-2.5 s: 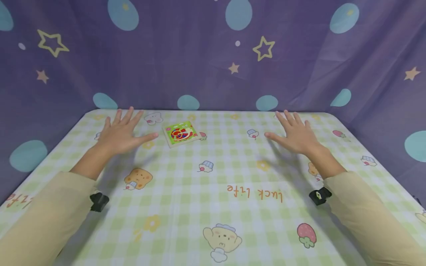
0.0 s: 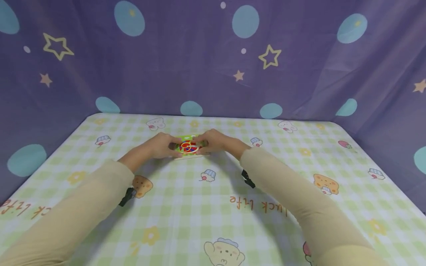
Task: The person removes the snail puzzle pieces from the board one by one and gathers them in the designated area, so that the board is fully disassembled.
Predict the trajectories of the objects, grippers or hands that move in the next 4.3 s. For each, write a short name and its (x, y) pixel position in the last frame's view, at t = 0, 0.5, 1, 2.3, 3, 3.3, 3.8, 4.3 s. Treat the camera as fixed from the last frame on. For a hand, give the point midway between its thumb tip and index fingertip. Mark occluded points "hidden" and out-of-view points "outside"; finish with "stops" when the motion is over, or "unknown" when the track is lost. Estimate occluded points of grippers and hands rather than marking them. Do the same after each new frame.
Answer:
wooden snail puzzle board: (189, 146) (194, 153) (204, 161) (214, 184) (217, 183) stops
left hand: (177, 148) (184, 155) (192, 164) (202, 187) (203, 183) (202, 185) (208, 186) (215, 192)
right hand: (189, 147) (196, 155) (206, 164) (217, 188) (229, 178) (228, 181) (223, 177) (220, 176)

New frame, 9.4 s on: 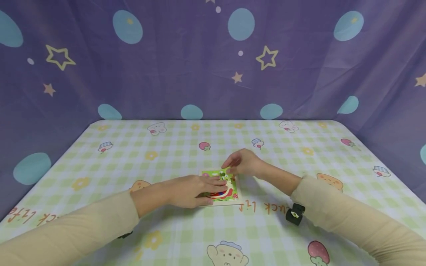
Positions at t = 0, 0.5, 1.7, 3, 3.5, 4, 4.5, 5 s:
green and white corner puzzle piece: (225, 173) (227, 173) (276, 156) (280, 167) stops
right hand: (220, 171) (223, 169) (273, 151) (276, 164) (278, 164) (276, 160) (256, 163) (229, 169)

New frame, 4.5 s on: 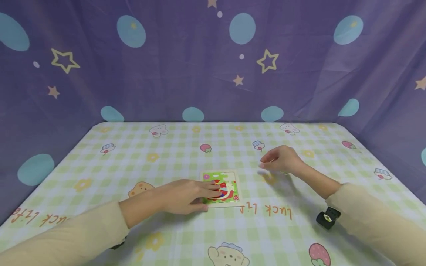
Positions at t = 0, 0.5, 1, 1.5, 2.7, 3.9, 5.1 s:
green and red edge puzzle piece: (218, 177) (218, 177) (218, 177) (218, 177) (217, 176) (226, 171) (264, 170)
right hand: (257, 165) (230, 171) (223, 171) (217, 176) (215, 174) (222, 168) (261, 167)

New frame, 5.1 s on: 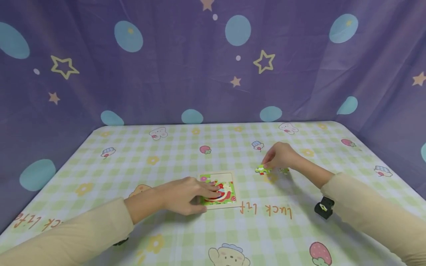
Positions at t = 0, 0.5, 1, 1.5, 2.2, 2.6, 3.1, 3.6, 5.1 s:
right hand: (260, 167) (262, 166) (259, 163) (234, 169) (205, 177) (204, 178) (202, 177) (203, 176) (200, 174)

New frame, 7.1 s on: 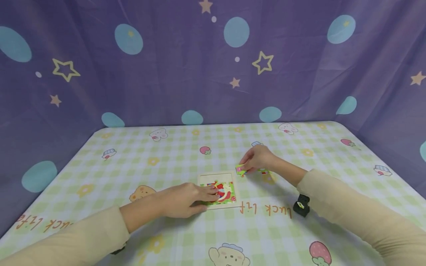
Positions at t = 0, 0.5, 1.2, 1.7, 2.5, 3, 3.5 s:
right hand: (236, 168) (237, 168) (240, 168) (237, 167) (233, 170) (223, 183) (223, 187)

